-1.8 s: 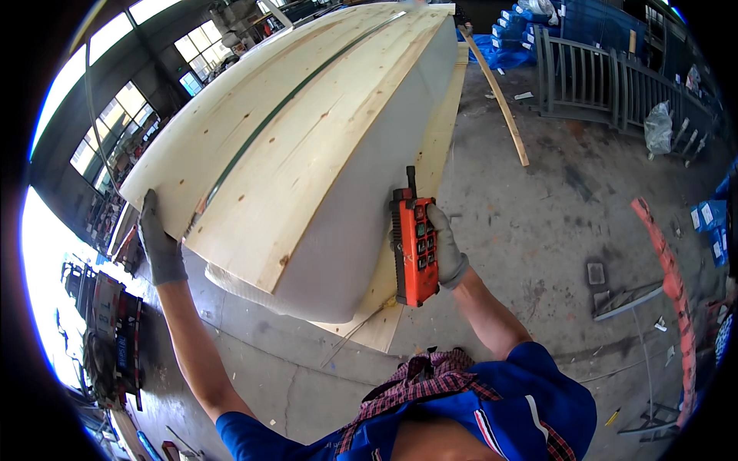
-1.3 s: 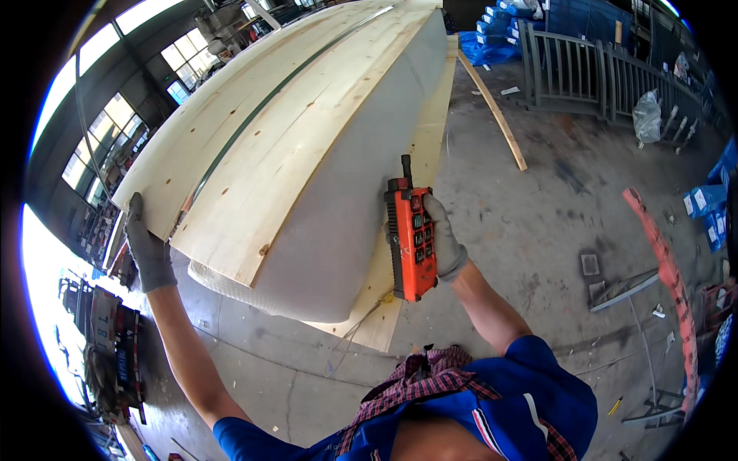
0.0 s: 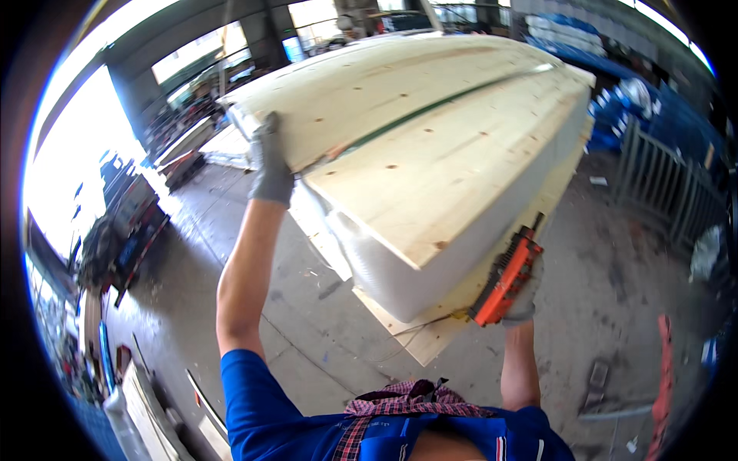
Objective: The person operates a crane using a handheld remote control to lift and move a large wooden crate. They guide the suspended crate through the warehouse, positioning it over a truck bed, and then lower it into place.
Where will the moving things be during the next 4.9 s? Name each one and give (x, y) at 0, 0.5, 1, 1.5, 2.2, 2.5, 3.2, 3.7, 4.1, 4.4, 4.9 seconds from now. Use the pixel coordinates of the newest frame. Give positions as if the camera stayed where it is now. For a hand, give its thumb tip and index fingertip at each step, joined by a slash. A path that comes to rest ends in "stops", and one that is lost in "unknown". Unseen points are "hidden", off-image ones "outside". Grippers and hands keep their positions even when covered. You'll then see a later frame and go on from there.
large plywood-covered wrapped crate: (421, 173) (355, 164) (334, 163) (339, 162) (329, 151) (351, 123) (409, 87) (480, 87) (485, 93) (517, 77) (499, 72)
orange crane remote control: (507, 279) (518, 276) (520, 279) (518, 280) (523, 256) (524, 247) (523, 200) (513, 167) (514, 161) (517, 156) (522, 141)
left hand: (276, 112)/(284, 110) (355, 192)/(334, 138) (373, 210)/(352, 166) (386, 215)/(359, 174) (429, 207)/(396, 159) (443, 189)/(411, 151) (463, 137)/(439, 118) (471, 109)/(440, 107) (474, 102)/(452, 102) (570, 110)/(522, 83) (559, 96)/(537, 90)
right hand: (544, 254)/(515, 242) (550, 249)/(524, 240) (550, 247)/(522, 237) (547, 246)/(522, 237) (554, 214)/(533, 204) (542, 198)/(521, 194) (530, 155)/(511, 158) (515, 143)/(498, 154) (515, 139)/(499, 147) (515, 137)/(504, 143) (513, 123)/(507, 133)

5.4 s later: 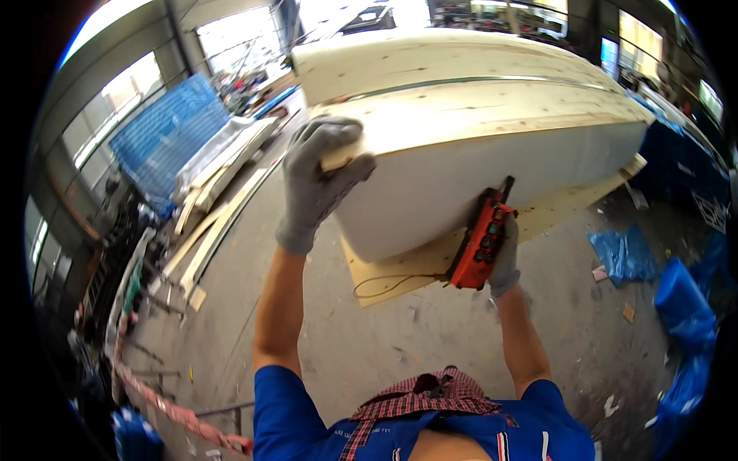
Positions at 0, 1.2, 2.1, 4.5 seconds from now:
large plywood-covered wrapped crate: (467, 144) (512, 146) (483, 165) hidden
orange crane remote control: (482, 242) (504, 327) (501, 318) (526, 331)
left hand: (374, 163)/(352, 137) (418, 123)/(415, 112) (358, 111)/(372, 93) unknown
right hand: (511, 215)/(486, 211) (524, 291)/(498, 292) (531, 289)/(503, 281) (546, 320)/(530, 311)

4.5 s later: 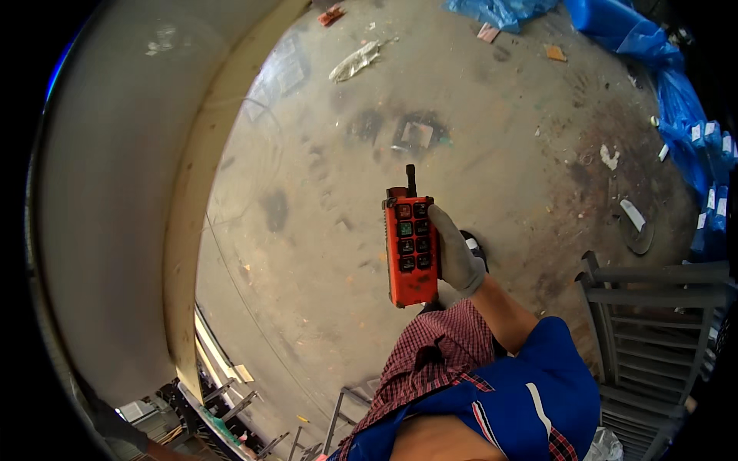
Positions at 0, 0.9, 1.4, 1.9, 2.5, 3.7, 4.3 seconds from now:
large plywood-covered wrapped crate: hidden (120, 192) (123, 194) (116, 175) (64, 176) (90, 145) (86, 128)
orange crane remote control: (412, 249) (402, 309) (400, 305) (391, 349) (368, 344) (290, 305) (196, 237)
right hand: (432, 208)/(397, 212) (426, 297)/(385, 254) (409, 301)/(381, 259) (398, 362)/(374, 301) (377, 361)/(351, 311) (292, 320)/(274, 279) (194, 243)/(190, 216)

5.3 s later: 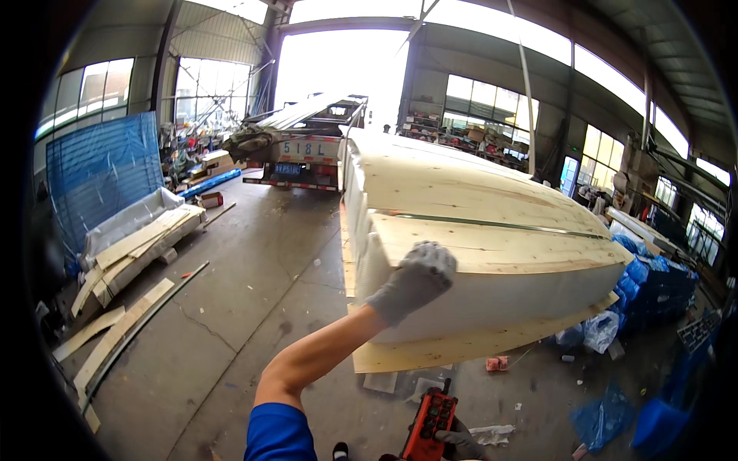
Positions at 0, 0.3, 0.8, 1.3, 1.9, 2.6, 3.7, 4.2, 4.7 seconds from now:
large plywood-covered wrapped crate: (467, 236) (432, 216) (426, 186) (431, 175) (404, 169) (406, 166) (416, 162) (416, 170) (416, 162)
orange crane remote control: (430, 426) (414, 377) (409, 323) (408, 276) (400, 235) (400, 216) (388, 196) (387, 193) (398, 189)
left hand: (440, 267)/(442, 255) (440, 228)/(436, 220) (417, 183)/(415, 181) (406, 181)/(408, 177) (416, 167)/(414, 165) (409, 158)/(408, 158) (417, 151)/(417, 151) (414, 146)/(414, 146) (405, 139)/(406, 138)
right hand: (440, 431)/(436, 403) (420, 382)/(422, 359) (412, 325)/(411, 315) (411, 276)/(408, 270) (402, 233)/(403, 233) (400, 214)/(400, 216) (389, 194)/(389, 196) (387, 190)/(388, 195) (399, 187)/(400, 192)

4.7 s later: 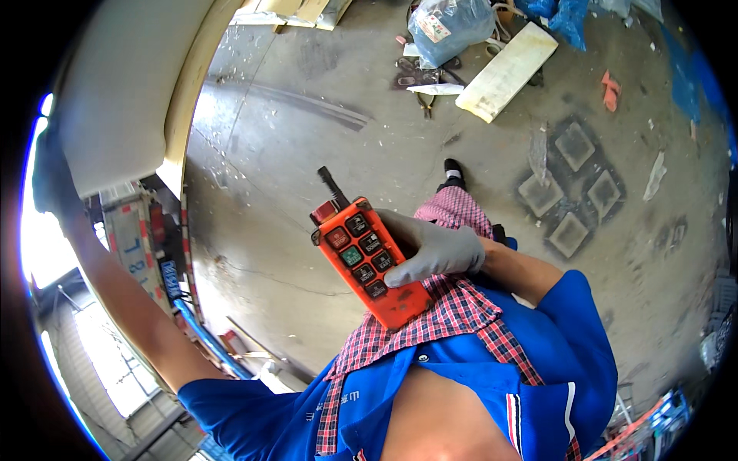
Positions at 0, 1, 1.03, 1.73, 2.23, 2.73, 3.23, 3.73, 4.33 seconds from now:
large plywood-covered wrapped crate: (133, 75) (96, 111) (96, 109) (97, 49) (104, 27) (101, 30) (112, 22) (115, 12) hidden
orange crane remote control: (370, 263) (216, 157) (217, 155) (173, 55) (178, 20) outside outside outside outside
right hand: (387, 285)/(351, 222) (215, 168)/(215, 124) (215, 165)/(215, 121) (169, 58)/(176, 44) (172, 17)/(188, 16) outside outside outside outside

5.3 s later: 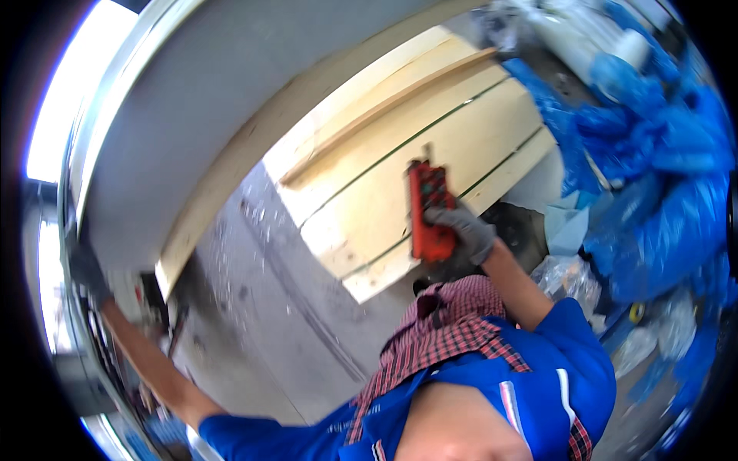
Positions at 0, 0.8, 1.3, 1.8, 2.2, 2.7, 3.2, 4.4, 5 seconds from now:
large plywood-covered wrapped crate: (213, 98) (296, 18) outside (324, 27) (327, 55) (327, 52) (344, 49) (308, 67) (317, 79)
orange crane remote control: (430, 211) (536, 153) (548, 155) (530, 166) (509, 167) (492, 167) (493, 167) (478, 184) (448, 195)
left hand: (83, 223)/(78, 212) (109, 127)/(106, 112) (132, 89)/(127, 79) (165, 111)/(158, 101) (194, 145)/(182, 135) (188, 162)/(179, 151) (217, 170)/(205, 160) (254, 163)/(248, 156) (432, 239)/(425, 235)
right hand: (432, 213)/(425, 195) (547, 149)/(531, 135) (564, 137)/(543, 134) (546, 146)/(524, 146) (524, 144)/(503, 147) (502, 145)/(485, 149) (505, 147)/(489, 151) (487, 160)/(472, 168) (451, 171)/(439, 180)

